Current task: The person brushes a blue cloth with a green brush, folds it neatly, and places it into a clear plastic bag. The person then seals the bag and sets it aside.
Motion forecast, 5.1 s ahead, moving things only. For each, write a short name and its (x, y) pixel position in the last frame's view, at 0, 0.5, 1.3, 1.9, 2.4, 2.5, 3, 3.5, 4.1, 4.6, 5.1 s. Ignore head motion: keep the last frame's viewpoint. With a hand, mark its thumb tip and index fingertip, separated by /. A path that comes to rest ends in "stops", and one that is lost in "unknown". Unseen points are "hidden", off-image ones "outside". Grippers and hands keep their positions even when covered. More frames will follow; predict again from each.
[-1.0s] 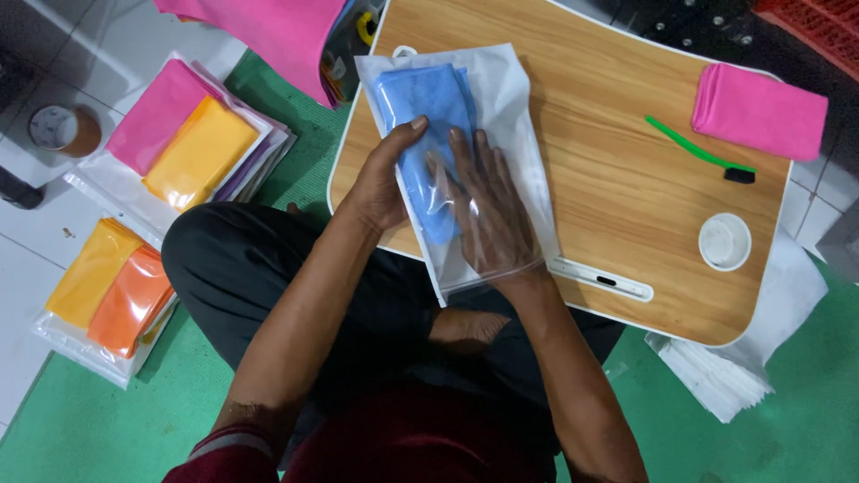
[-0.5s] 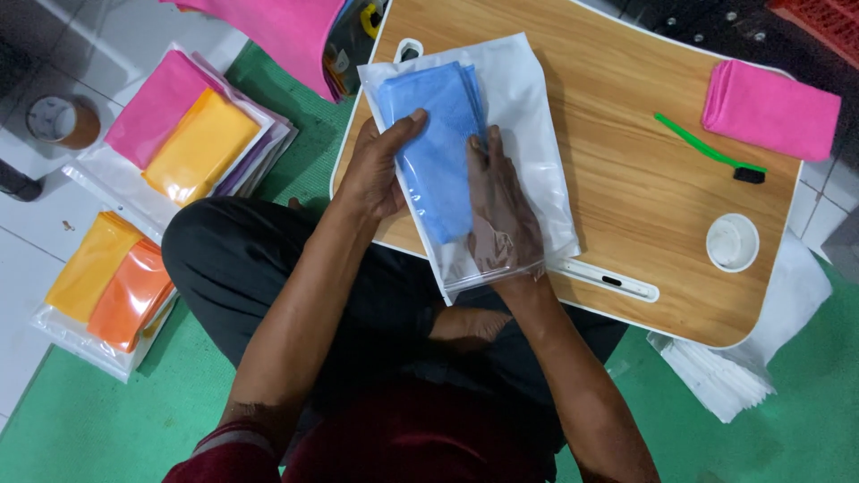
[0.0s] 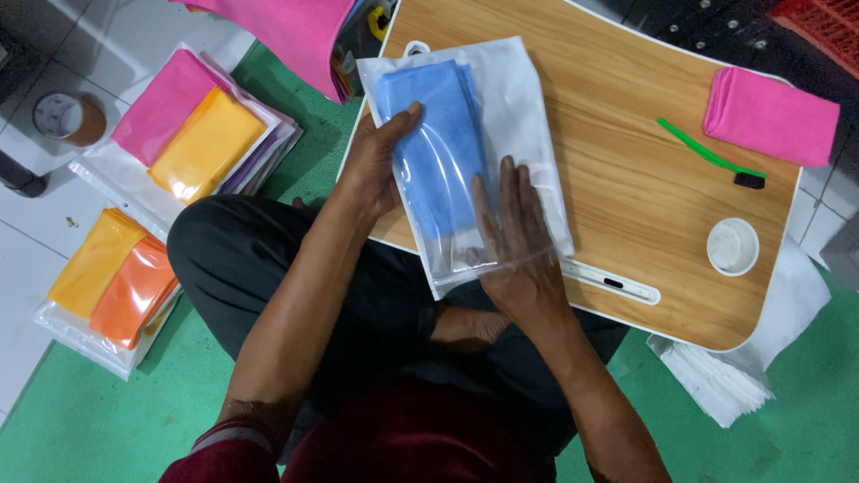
folded blue cloth: (435, 145) (427, 154) (442, 158) (439, 156) (439, 159) (440, 160) (435, 162) (439, 160) (431, 161) (430, 155) (408, 158)
left hand: (426, 100)/(421, 105) (443, 157)/(452, 102) (421, 149)/(421, 101) (420, 148)/(416, 97) (420, 147)/(411, 95) (420, 147)/(411, 95) (429, 152)/(413, 95) (441, 165)/(434, 106) (441, 172)/(427, 106) (413, 73)/(390, 84) (460, 62)/(446, 35)
right hand: (460, 248)/(475, 171) (437, 274)/(454, 194) (472, 269)/(467, 256) (444, 261)/(441, 218) (453, 256)/(444, 236) (447, 257)/(444, 236) (460, 262)/(429, 237) (468, 226)/(491, 203) (455, 172)/(462, 122) (451, 162)/(457, 107) (450, 176)/(424, 116)

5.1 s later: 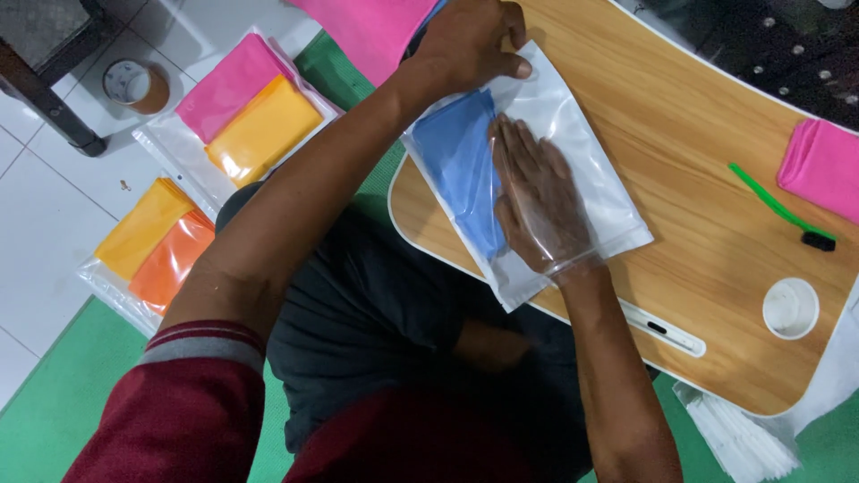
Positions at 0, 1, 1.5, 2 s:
clear plastic zip bag with white backing: (526, 174) (507, 172) stops
left hand: (526, 76)/(516, 47) (497, 150)/(504, 96) (502, 158)/(505, 105) (497, 158)/(508, 100)
right hand: (504, 193)/(488, 129) (465, 199)/(482, 148) (498, 257)/(492, 217) (497, 273)/(487, 253)

